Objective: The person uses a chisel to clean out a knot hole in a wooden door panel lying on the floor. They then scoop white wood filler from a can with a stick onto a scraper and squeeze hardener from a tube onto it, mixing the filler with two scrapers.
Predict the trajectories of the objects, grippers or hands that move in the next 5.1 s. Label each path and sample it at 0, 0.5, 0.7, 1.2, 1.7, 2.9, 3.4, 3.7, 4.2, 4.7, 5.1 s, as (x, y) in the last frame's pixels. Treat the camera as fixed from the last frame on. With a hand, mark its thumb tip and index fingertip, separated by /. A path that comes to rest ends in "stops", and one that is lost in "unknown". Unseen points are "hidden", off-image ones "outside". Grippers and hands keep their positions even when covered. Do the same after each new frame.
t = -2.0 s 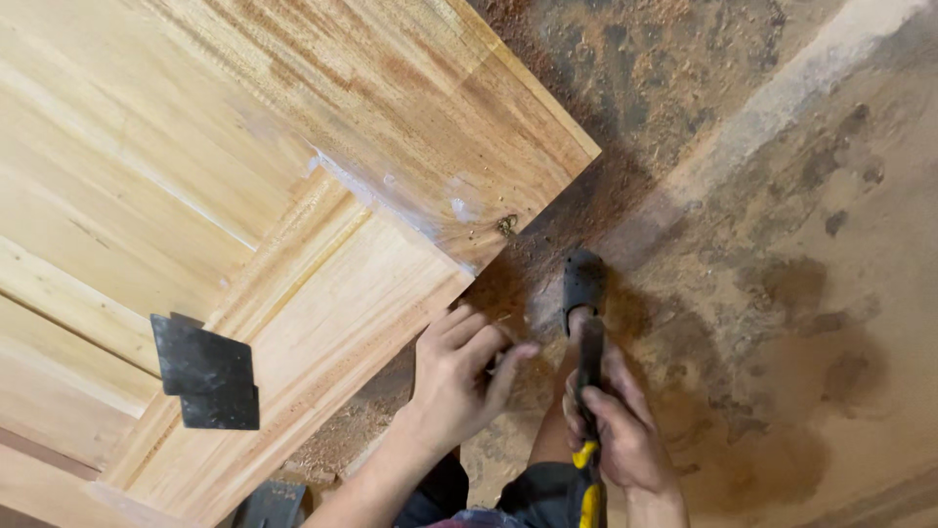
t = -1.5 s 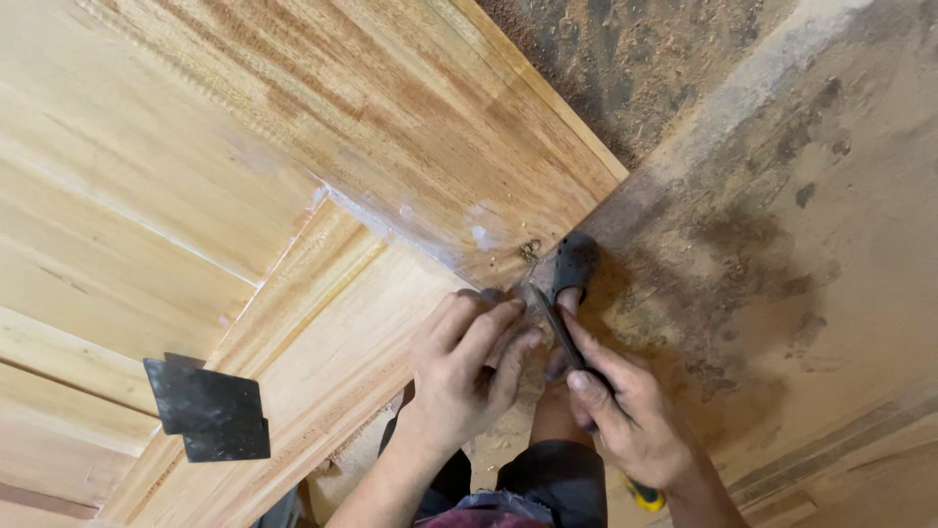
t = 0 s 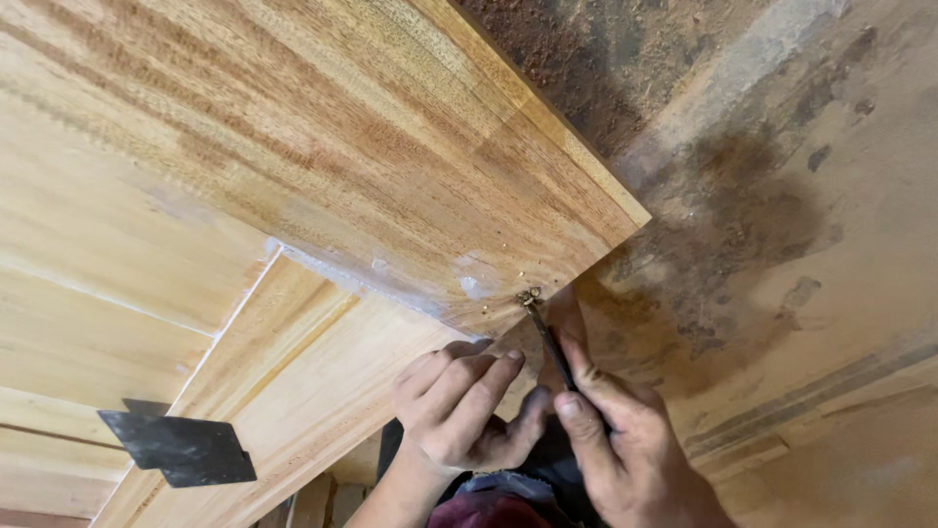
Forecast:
chisel with yellow and black handle: (575, 389) (545, 385) (658, 477) (654, 454) (619, 417) (621, 371) (610, 413) (595, 397) (603, 387) (599, 333) (685, 355)
left hand: (542, 387)/(512, 355) (499, 383)/(494, 352) (516, 347)/(514, 291) (582, 424)/(568, 394) (597, 355)/(623, 368) (581, 318)/(614, 317) (570, 353)/(598, 362) (568, 318)/(596, 333) (576, 327)/(613, 344) (562, 308)/(597, 302) (512, 305)/(455, 258)
right hand: (568, 403)/(562, 330) (549, 379)/(558, 322) (679, 484)/(672, 406) (648, 432)/(675, 389) (605, 396)/(624, 333) (599, 363)/(604, 317) (592, 405)/(604, 340) (573, 389)/(589, 326) (581, 388)/(591, 328) (591, 353)/(594, 304) (704, 328)/(693, 310)

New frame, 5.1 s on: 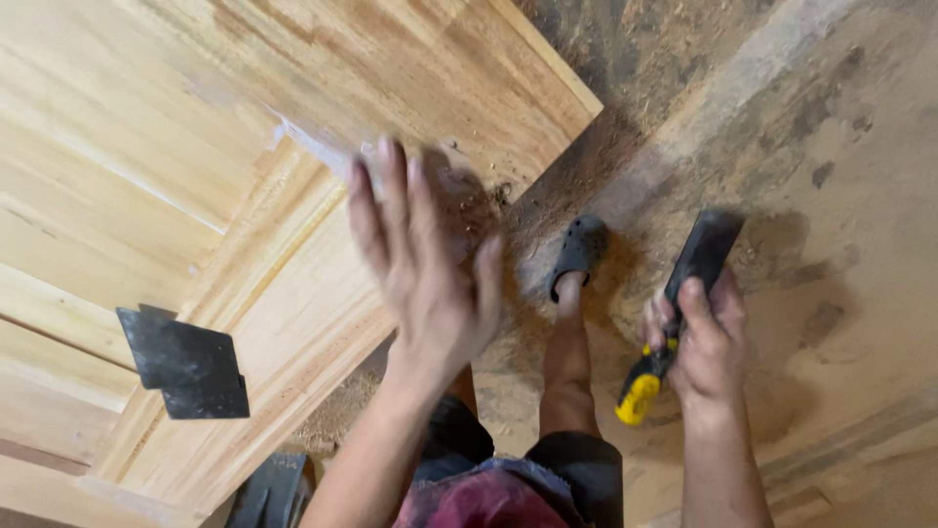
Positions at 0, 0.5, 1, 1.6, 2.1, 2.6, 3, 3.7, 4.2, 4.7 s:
chisel with yellow and black handle: (677, 315) (633, 368) (568, 342) (543, 335) (565, 299) (699, 314) (810, 298) (469, 458) (362, 361) (309, 239)
dark metal scraper blade: (205, 397) (205, 397) (205, 397) (205, 397) (205, 397) (205, 397) (205, 397) (205, 397) (205, 397) (160, 353)
left hand: (492, 229)/(435, 167) (536, 259)/(518, 184) (561, 277)/(587, 289) (556, 260)/(584, 271) (569, 261)/(588, 265) (530, 238)/(481, 167) (574, 224)/(517, 177) (430, 401)/(445, 384) (314, 431)/(307, 420) (268, 319)/(159, 292)
right hand: (694, 284)/(685, 272) (645, 344)/(647, 321) (577, 326)/(615, 250) (554, 309)/(595, 229) (570, 293)/(591, 225) (719, 283)/(712, 242) (839, 266)/(832, 248) (528, 425)/(484, 373) (419, 359)/(403, 297) (348, 230)/(338, 154)

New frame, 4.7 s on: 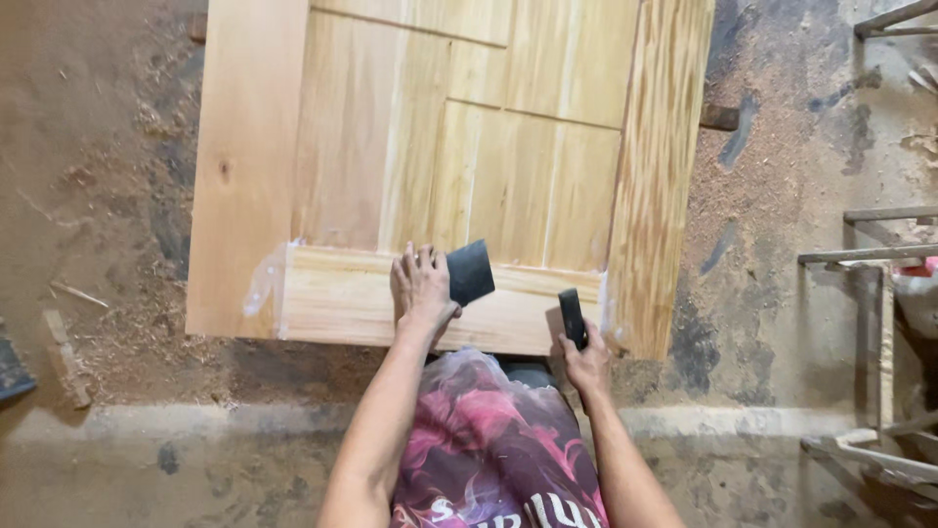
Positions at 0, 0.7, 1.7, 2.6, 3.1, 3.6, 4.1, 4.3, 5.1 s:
chisel with yellow and black handle: (575, 323) (533, 224) (479, 204) stops
dark metal scraper blade: (471, 273) (471, 273) (460, 318) outside outside outside outside outside outside
dark metal scraper blade: (444, 282) (459, 295) (215, 375) outside outside outside outside outside outside
left hand: (460, 313)/(442, 255) (450, 295)/(464, 271) (224, 335)/(241, 309) outside outside outside outside outside outside
right hand: (558, 328)/(581, 307) (527, 236)/(536, 204) (428, 350)/(476, 290) outside outside outside outside outside outside

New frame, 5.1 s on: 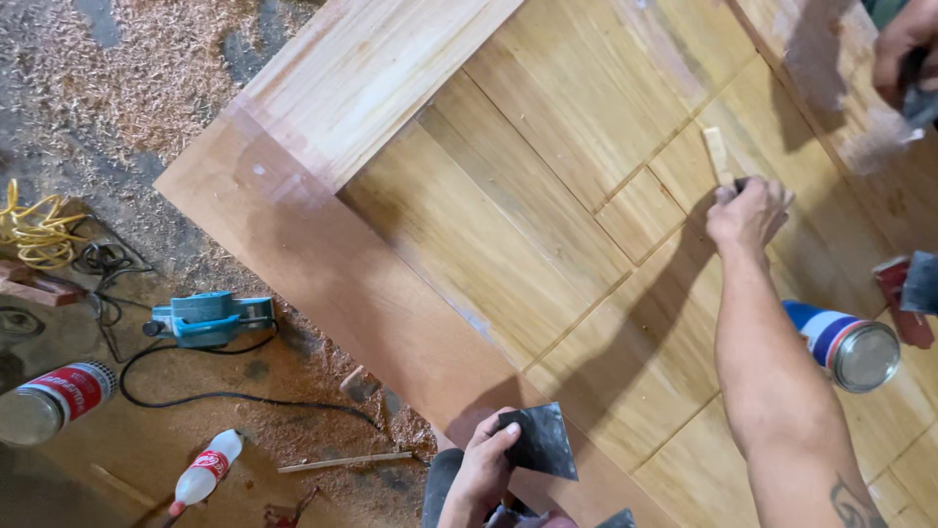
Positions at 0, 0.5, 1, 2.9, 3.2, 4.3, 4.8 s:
dark metal scraper blade: (538, 440) (540, 470) outside outside outside outside outside
blue can of wood filler: (838, 345) (811, 338) (759, 426) outside stops
round metal can lid: (865, 356) (859, 354) (804, 467) outside outside stops
flat wooden stick: (724, 176) (900, 390) (858, 480) outside outside outside outside
left hand: (513, 426)/(523, 415) (516, 459)/(525, 450) outside outside outside outside outside
right hand: (719, 186)/(734, 180) (790, 349)/(889, 311) (762, 450)/(822, 389) outside outside outside outside

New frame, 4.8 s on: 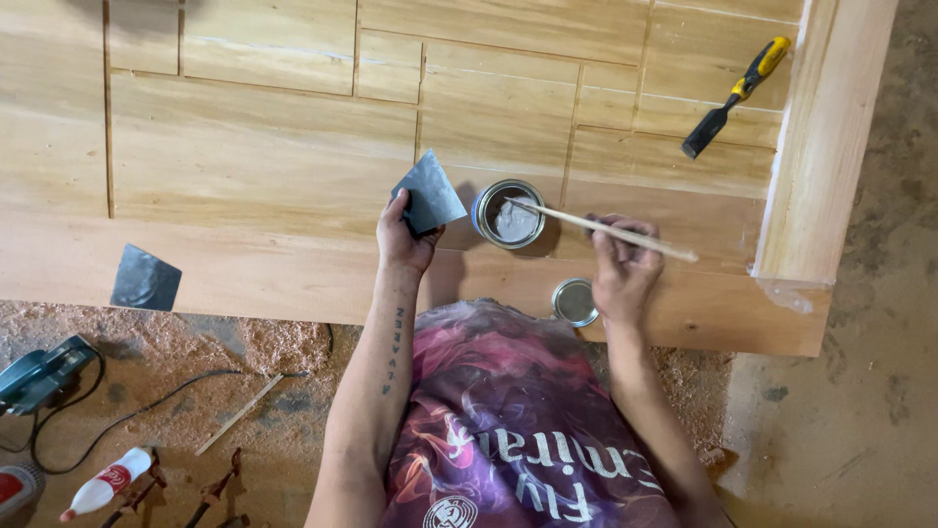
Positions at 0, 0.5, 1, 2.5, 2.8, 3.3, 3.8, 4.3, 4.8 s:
dark metal scraper blade: (428, 195) (429, 196) (433, 195) (424, 198) (424, 191) (442, 187) (485, 200) (521, 225) (544, 226)
flat wooden stick: (601, 229) (560, 278) (601, 230) (563, 245) (572, 239) (592, 252) (627, 263) (600, 254) (635, 270)
left hand: (400, 179)/(412, 174) (403, 181)/(413, 173) (410, 179)/(417, 171) (402, 184)/(408, 177) (404, 180)/(408, 171) (421, 170)/(431, 163) (458, 183)/(474, 167) (487, 206)/(516, 182) (508, 209)/(528, 191)
right hand: (599, 226)/(610, 221) (591, 286)/(565, 279) (625, 245)/(598, 221) (594, 265)/(585, 243) (605, 268)/(596, 242) (626, 289)/(619, 260) (662, 288)/(672, 268) (633, 282)/(636, 274) (683, 324)/(678, 309)

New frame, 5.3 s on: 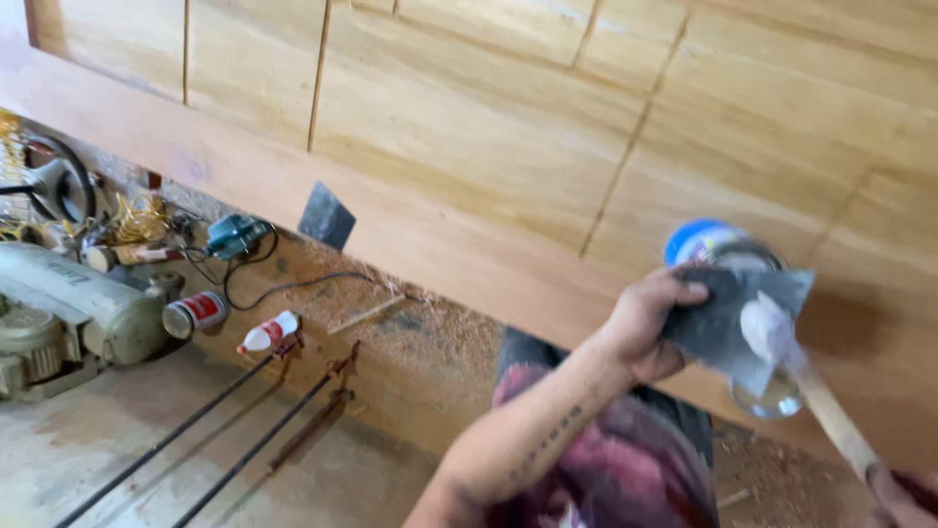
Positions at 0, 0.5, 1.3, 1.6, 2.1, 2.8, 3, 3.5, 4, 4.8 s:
dark metal scraper blade: (736, 323) (719, 276) (788, 288) (800, 285) (859, 333) (831, 320) (827, 334) (740, 260) (635, 259) (623, 233)
flat wooden stick: (832, 418) (807, 382) (907, 424) outside outside outside outside (893, 427) (870, 333) (819, 333)
left hand: (699, 292)/(727, 277) (673, 245)/(692, 229) (762, 251)/(811, 244) (769, 255)/(827, 240) (818, 295)/(886, 287) (808, 288)/(874, 284) (811, 304)/(860, 299) (715, 241)/(769, 225) (605, 245)/(638, 219) (589, 220)/(619, 202)
right hand: (855, 435)/(855, 412) (829, 394)/(837, 371) outside outside outside outside outside (931, 526)/outside (840, 324)/(827, 322) (817, 341)/(823, 311)

